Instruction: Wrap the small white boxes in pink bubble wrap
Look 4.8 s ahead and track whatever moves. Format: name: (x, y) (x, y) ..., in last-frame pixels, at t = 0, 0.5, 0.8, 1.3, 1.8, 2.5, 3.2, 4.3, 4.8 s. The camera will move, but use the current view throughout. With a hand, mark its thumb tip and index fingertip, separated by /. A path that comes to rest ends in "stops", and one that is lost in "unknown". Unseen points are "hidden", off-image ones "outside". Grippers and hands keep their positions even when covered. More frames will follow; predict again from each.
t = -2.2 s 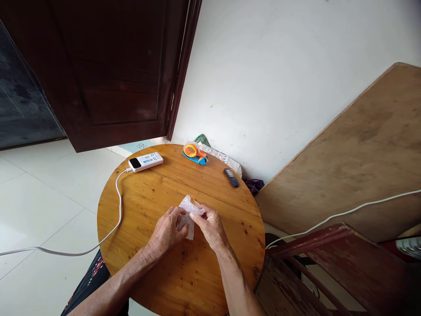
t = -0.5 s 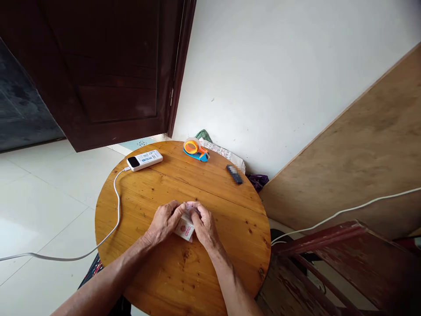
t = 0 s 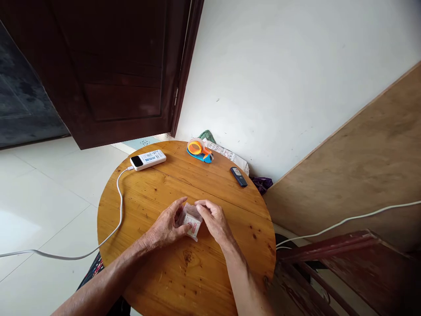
small white box with red logo: (191, 226) (192, 221) (193, 220) (192, 223) (192, 221) (191, 217) (191, 216) (189, 220) (189, 220)
left hand: (188, 225)/(186, 199) (189, 220)/(188, 197) (188, 219)/(193, 200) (189, 215)/(192, 205) (187, 213)/(190, 205) (188, 217)/(190, 200) (187, 216)/(189, 197) (183, 211)/(186, 197) (181, 214)/(184, 202)
right hand: (196, 204)/(192, 206) (197, 203)/(193, 211) (197, 205)/(191, 208) (197, 219)/(188, 212) (200, 220)/(190, 219) (197, 224)/(192, 210) (194, 222)/(189, 206) (206, 211)/(202, 205) (196, 217)/(193, 209)

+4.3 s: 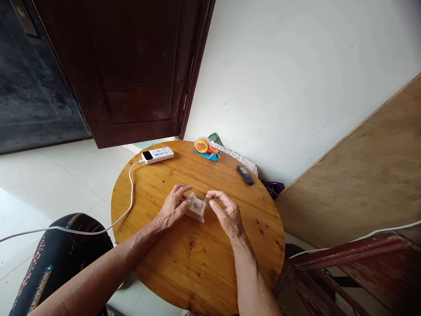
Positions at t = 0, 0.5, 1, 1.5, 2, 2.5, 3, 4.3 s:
pink bubble wrap sheet: (196, 208) (196, 207) (199, 211) (195, 216) (190, 219) (194, 219) (199, 209) (190, 223)
small white box with red logo: (196, 208) (196, 209) (199, 215) hidden hidden hidden (192, 217) (192, 217)
left hand: (190, 200)/(193, 189) (188, 204)/(192, 194) (191, 216)/(196, 189) (197, 206)/(198, 208) (191, 202)/(196, 195) (185, 197)/(194, 190) (191, 199)/(188, 190) (170, 195)/(173, 183)
right hand: (212, 201)/(209, 195) (203, 207)/(200, 199) (213, 194)/(209, 194) (218, 190)/(214, 194) (211, 194)/(212, 199) (213, 193)/(213, 202) (221, 191)/(219, 198) (222, 195)/(223, 190)

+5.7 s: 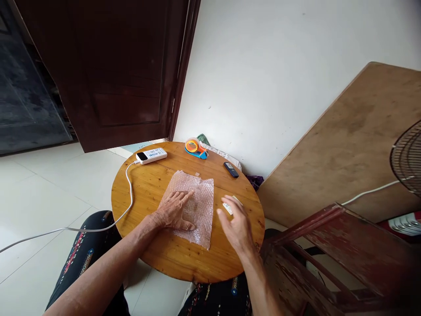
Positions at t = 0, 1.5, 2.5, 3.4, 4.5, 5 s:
pink bubble wrap sheet: (190, 207) (187, 205) (184, 208) (186, 209) (191, 203) (193, 194)
small white box with red logo: (231, 206) (229, 202) (190, 204) (189, 204) (189, 204) (192, 206)
left hand: (193, 231)/(193, 191) (166, 219)/(176, 200) (186, 251)/(191, 232) (169, 230)/(171, 236) (176, 212)/(179, 216) (182, 198)/(183, 200)
right hand: (221, 208)/(220, 198) (207, 213)/(203, 205) (192, 209)/(189, 192) (193, 213)/(191, 197) (189, 210)/(185, 199) (196, 207)/(196, 207)

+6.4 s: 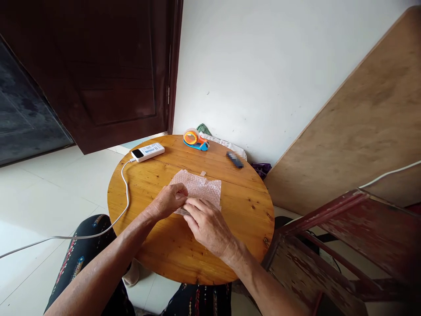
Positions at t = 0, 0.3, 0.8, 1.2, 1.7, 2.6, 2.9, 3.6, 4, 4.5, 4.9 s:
pink bubble wrap sheet: (196, 192) (191, 192) (191, 191) (194, 189) (199, 195) (205, 200) (203, 200) (198, 195) (195, 191) (191, 193) (194, 198)
left hand: (185, 198)/(186, 198) (171, 194)/(167, 191) (171, 199)/(169, 201) (182, 200)/(180, 201) (189, 214)/(192, 212) (190, 209)/(192, 211) (192, 211)/(197, 207) (197, 212)/(198, 212) (196, 212)/(199, 198) (192, 208)/(192, 199) (192, 209)/(193, 198)
right hand: (188, 214)/(182, 213) (189, 213)/(182, 207) (186, 210)/(184, 210) (189, 209)/(183, 199) (202, 213)/(197, 195) (213, 209)/(217, 213) (209, 211)/(214, 217) (204, 201)/(205, 191) (200, 202)/(202, 186) (201, 214)/(191, 186) (208, 196)/(199, 184)

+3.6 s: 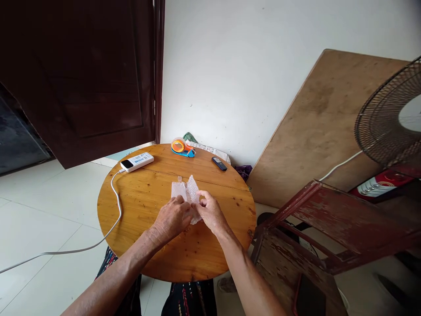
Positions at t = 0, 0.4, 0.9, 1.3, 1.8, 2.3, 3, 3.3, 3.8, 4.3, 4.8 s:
pink bubble wrap sheet: (187, 197) (185, 194) (181, 197) (184, 201) (182, 197) (184, 200) (188, 198) (188, 196) (187, 208) (188, 217) (188, 212)
left hand: (188, 214)/(188, 213) (187, 214)/(189, 200) (183, 211)/(182, 202) (183, 212)/(183, 201) (184, 214)/(188, 203) (185, 214)/(188, 209) (184, 211)/(188, 210) (184, 211)/(188, 205) (183, 210)/(183, 195) (176, 223)/(185, 206) (183, 212)/(181, 211)
right hand: (193, 203)/(194, 193) (189, 204)/(190, 189) (192, 214)/(180, 190) (196, 197)/(188, 188) (188, 198)/(183, 204) (183, 187)/(187, 187) (187, 184)/(190, 185) (189, 182)/(194, 184) (189, 208)/(192, 211) (193, 221)/(190, 223) (192, 206)/(194, 207)

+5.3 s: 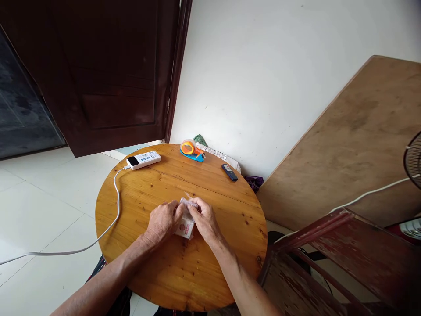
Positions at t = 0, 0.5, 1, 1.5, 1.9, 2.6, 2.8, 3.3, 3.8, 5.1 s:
small white box with red logo: (185, 227) (188, 221) (188, 218) (184, 216) (185, 218) (184, 217) (185, 216) (185, 214) stops
left hand: (180, 205)/(178, 213) (182, 215)/(180, 203) (185, 216)/(185, 208) (184, 214)/(182, 205) (180, 223)/(186, 212) (181, 221)/(186, 210) (182, 221)/(183, 209) (185, 220)/(184, 211) (185, 221)/(185, 210) (180, 217)/(184, 194)
right hand: (188, 205)/(187, 207) (189, 201)/(187, 205) (192, 196)/(196, 207) (191, 205)/(186, 207) (192, 202)/(188, 206) (192, 212)/(184, 211) (192, 215)/(184, 213) (190, 222)/(183, 221) (197, 210)/(191, 210) (190, 220)/(188, 199)

